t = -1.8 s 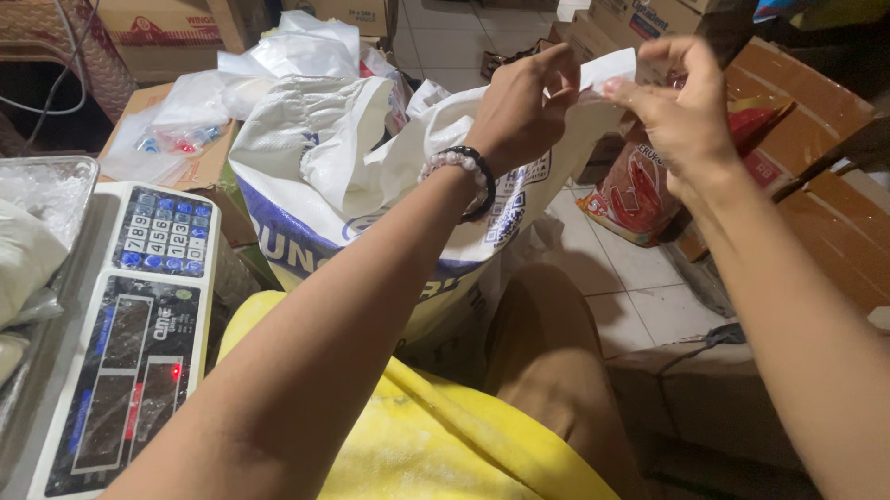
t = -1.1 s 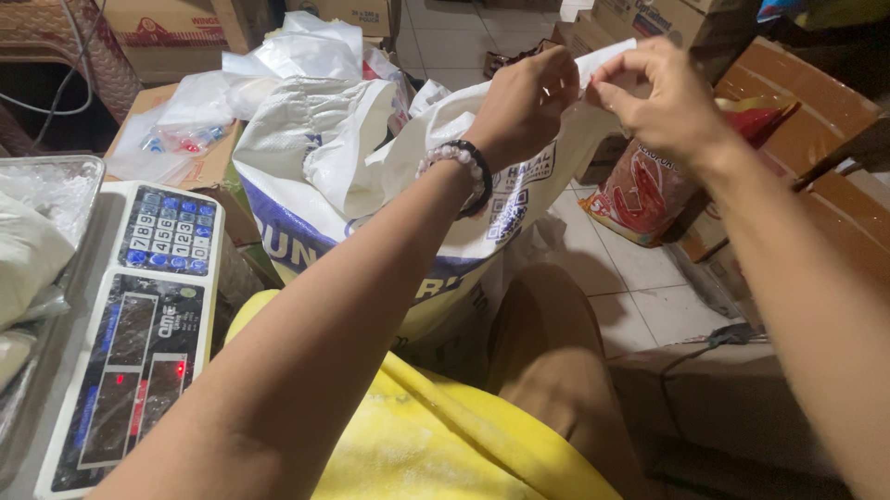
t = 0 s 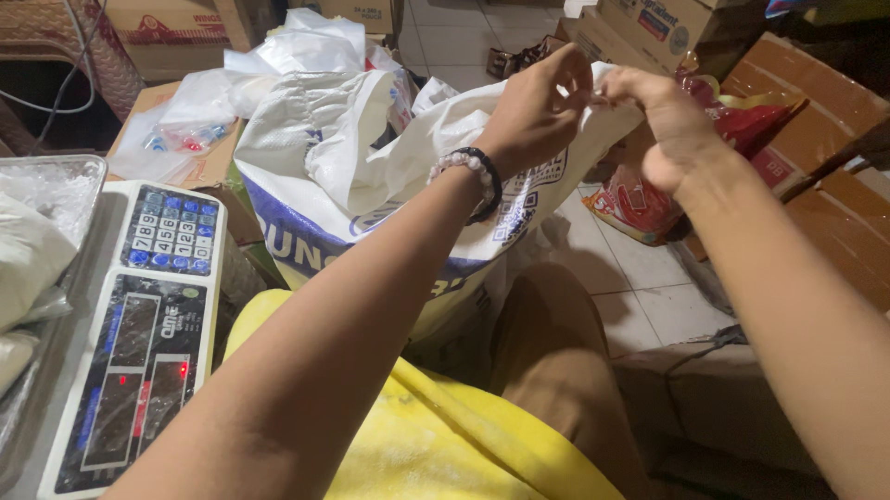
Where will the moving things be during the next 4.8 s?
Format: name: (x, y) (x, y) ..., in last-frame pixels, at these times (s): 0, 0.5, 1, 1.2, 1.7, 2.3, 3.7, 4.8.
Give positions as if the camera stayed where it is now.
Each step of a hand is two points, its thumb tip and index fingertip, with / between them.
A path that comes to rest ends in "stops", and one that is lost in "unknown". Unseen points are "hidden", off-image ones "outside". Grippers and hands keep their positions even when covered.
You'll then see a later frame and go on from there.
white stitching thread: hidden hidden (686, 83) (670, 84) (627, 87) (574, 90) hidden hidden
left hand: (580, 92)/(581, 84) (594, 89)/(595, 84) (582, 80)/(571, 98) (581, 99)/(577, 94) (571, 89)/(575, 85) (561, 57)/(561, 53) (566, 77)/(570, 72) (558, 73)/(553, 65)
right hand: (613, 86)/(604, 85) (655, 47)/(640, 83) (750, 49)/(722, 75) (801, 76)/(773, 101) (607, 106)/(617, 89) (620, 85)/(622, 86) (627, 77)/(632, 81) (576, 88)/(588, 79)

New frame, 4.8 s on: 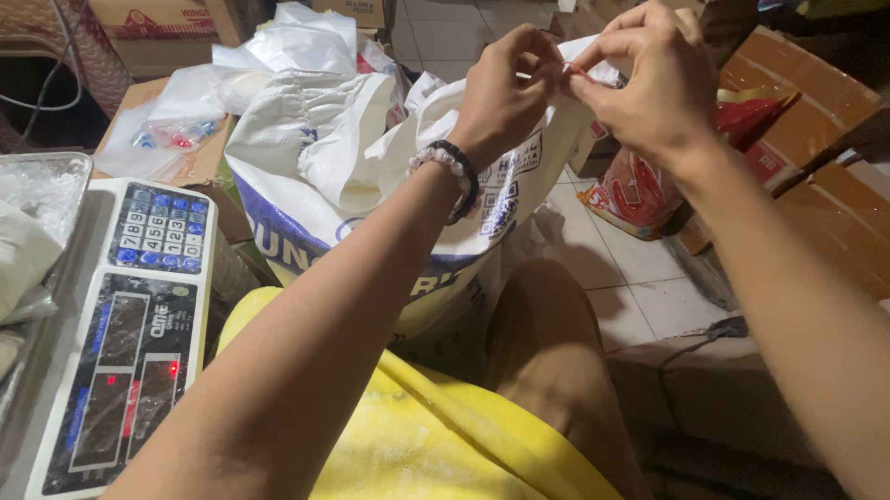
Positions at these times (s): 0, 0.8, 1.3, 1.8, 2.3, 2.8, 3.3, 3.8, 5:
left hand: (557, 65)/(551, 57) (569, 87)/(563, 79) (580, 83)/(577, 75) (578, 96)/(580, 73) (593, 107)/(581, 104) (570, 88)/(564, 79) (576, 85)/(568, 81) (590, 86)/(589, 81) (578, 82)/(573, 77)
right hand: (575, 81)/(587, 72) (581, 78)/(596, 63) (605, 37)/(612, 66) outside/(795, 10) (640, 60)/(638, 57) (604, 88)/(602, 76) (593, 91)/(600, 91) (611, 73)/(625, 74) (587, 77)/(598, 81)

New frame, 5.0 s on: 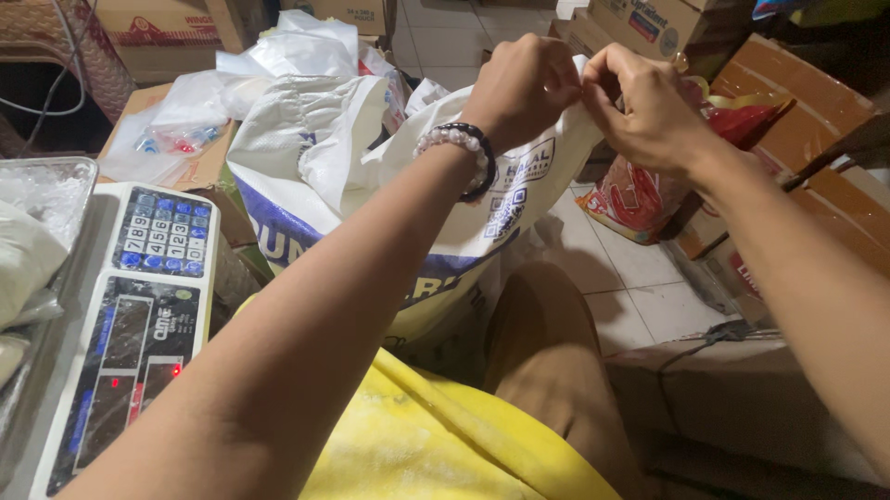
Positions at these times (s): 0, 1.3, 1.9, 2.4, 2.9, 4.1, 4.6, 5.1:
left hand: (571, 91)/(566, 86) (583, 46)/(587, 41) (569, 99)/(559, 94) (559, 95)/(559, 88) (574, 106)/(572, 104) (562, 99)/(564, 95) (559, 84)/(558, 82) (548, 70)/(560, 45)
right hand: (579, 86)/(590, 90) (585, 97)/(591, 85) (595, 82)/(581, 97) (612, 61)/(613, 87) (806, 3)/(815, 24) (605, 79)/(597, 81) (603, 85)/(596, 86) (599, 84)/(595, 85)

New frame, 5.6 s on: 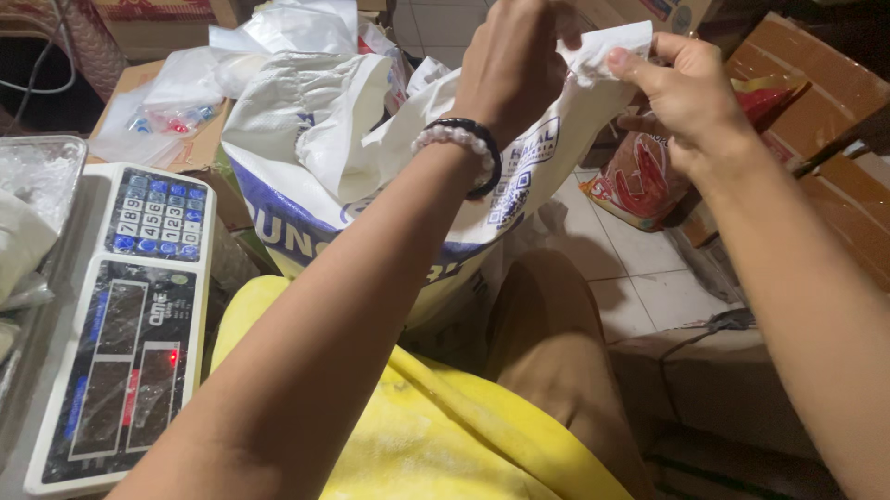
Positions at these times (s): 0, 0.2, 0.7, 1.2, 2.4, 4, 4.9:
white stitching thread: hidden hidden (585, 41) hidden hidden (661, 46) hidden
left hand: (554, 55)/(570, 35) (552, 46)/(551, 38) outside outside (564, 88)/(562, 84) unknown
right hand: (613, 57)/(610, 58) (613, 54)/(613, 54) (626, 63)/(630, 70) (584, 101)/(604, 68) (636, 59)/(647, 25) (706, 2)/(694, 14) (571, 98)/(585, 65)

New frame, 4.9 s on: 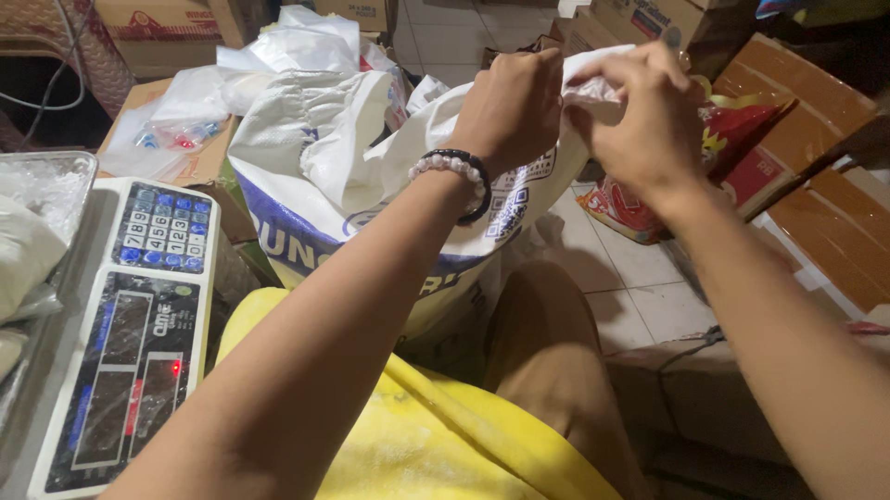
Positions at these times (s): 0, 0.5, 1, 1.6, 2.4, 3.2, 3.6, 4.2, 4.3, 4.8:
left hand: (554, 91)/(549, 89) (542, 67)/(535, 57) (523, 3)/outside (547, 100)/(554, 83) (541, 66)/(540, 60) (530, 80)/(524, 84) (518, 104)/(529, 89) (543, 113)/(534, 109) stops
right hand: (566, 113)/(578, 82) (572, 106)/(577, 87) (565, 108)/(577, 103) (601, 30)/(605, 46) unknown

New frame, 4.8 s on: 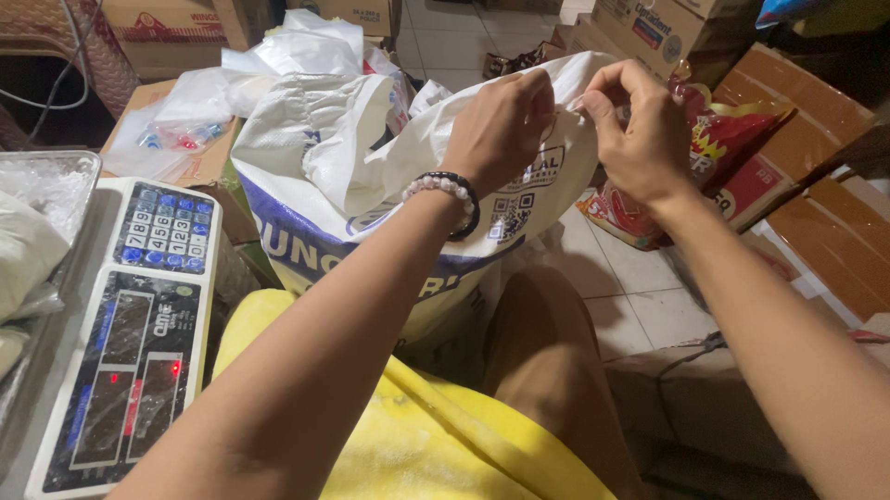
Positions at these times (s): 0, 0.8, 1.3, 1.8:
right hand: (585, 93)/(590, 96) (748, 42)/(734, 67) (702, 117)/(719, 113) (608, 88)/(605, 81)

